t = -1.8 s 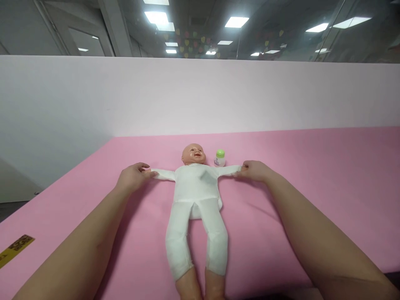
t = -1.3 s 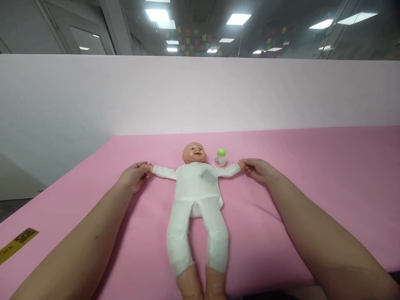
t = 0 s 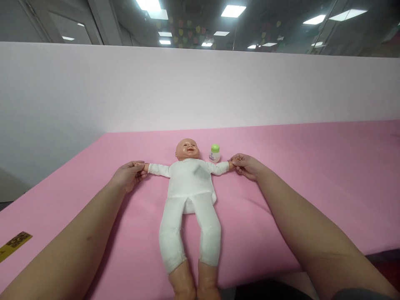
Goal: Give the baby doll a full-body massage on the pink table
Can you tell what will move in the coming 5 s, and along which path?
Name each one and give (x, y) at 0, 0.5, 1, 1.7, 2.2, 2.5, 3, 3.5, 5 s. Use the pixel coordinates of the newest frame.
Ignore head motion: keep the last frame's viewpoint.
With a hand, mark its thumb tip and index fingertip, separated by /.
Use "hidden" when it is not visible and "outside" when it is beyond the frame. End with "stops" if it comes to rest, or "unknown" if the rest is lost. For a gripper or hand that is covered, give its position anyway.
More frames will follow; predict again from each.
left hand: (144, 166)/(144, 163) (142, 167)/(144, 163) (145, 166)/(144, 164) (145, 167)/(145, 162) (143, 165)/(145, 163) (143, 168)/(145, 162) (144, 163)/(145, 164) (144, 168)/(145, 163) (134, 162)/(138, 164)
right hand: (233, 163)/(234, 161) (232, 160)/(230, 159) (233, 166)/(232, 162) (233, 166)/(231, 160) (231, 158)/(232, 162) (233, 163)/(230, 161) (231, 164)/(233, 164) (234, 162)/(232, 159) (240, 155)/(244, 159)

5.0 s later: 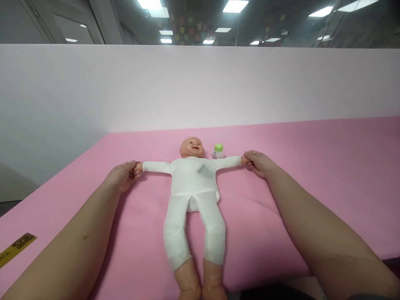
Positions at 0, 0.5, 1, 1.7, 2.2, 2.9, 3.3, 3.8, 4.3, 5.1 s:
left hand: (136, 161)/(140, 163) (133, 167)/(137, 164) (136, 164)/(138, 160) (148, 160)/(146, 160) (171, 163)/(167, 158) (179, 173)/(183, 164) (158, 163)/(155, 162) (166, 166)/(162, 157) (181, 179)/(189, 173) (152, 166)/(149, 162)
right hand: (244, 154)/(248, 157) (248, 159)/(247, 157) (247, 154)/(244, 156) (234, 160)/(233, 159) (223, 158)/(224, 145) (210, 176)/(201, 169) (232, 158)/(235, 150) (228, 158)/(232, 146) (209, 177)/(200, 174) (231, 157)/(231, 153)

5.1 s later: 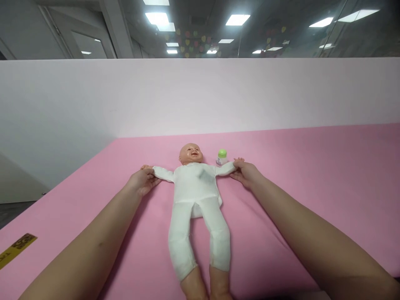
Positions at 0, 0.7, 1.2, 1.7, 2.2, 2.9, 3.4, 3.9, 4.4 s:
left hand: (156, 172)/(154, 168) (177, 174)/(178, 164) (183, 180)/(191, 173) unknown
right hand: (234, 163)/(234, 160) (216, 174)/(215, 165) (211, 182)/(203, 180) (233, 163)/(234, 160) (233, 158)/(234, 156) (210, 186)/(204, 185) (231, 164)/(236, 154) (234, 162)/(238, 157) (215, 178)/(211, 171)

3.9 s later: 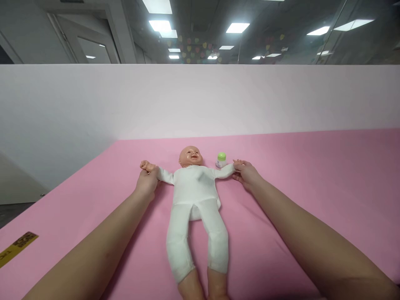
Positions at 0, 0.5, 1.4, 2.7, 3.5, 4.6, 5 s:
right hand: (233, 165)/(237, 160) (215, 181)/(210, 173) (229, 166)/(232, 158) (208, 191)/(201, 191) (211, 189)/(210, 188) (220, 176)/(218, 165) (207, 192)/(200, 192)

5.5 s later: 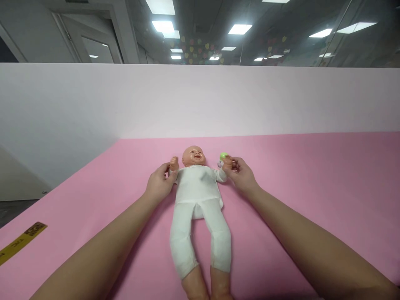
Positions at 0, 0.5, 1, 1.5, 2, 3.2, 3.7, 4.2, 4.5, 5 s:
left hand: (175, 170)/(174, 168) (155, 168)/(144, 164) (181, 189)/(184, 179) (188, 297)/(198, 268) (144, 277)/(130, 241) (177, 204)/(170, 191) unknown
right hand: (225, 168)/(228, 159) (235, 165)/(244, 162) (233, 165)/(240, 160) (231, 166)/(239, 159) (230, 167)/(239, 160) (211, 176)/(207, 169) (231, 167)/(237, 163) (228, 161)/(234, 152) (206, 177)/(199, 169) (208, 178)/(202, 169)

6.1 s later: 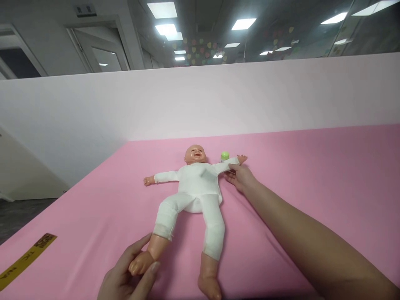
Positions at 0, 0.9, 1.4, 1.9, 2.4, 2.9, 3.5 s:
right hand: (229, 165)/(230, 162) (214, 177)/(205, 172) (228, 164)/(230, 160) (232, 165)/(231, 163) (211, 180)/(204, 167) (217, 173)/(216, 162) (235, 162)/(234, 162)

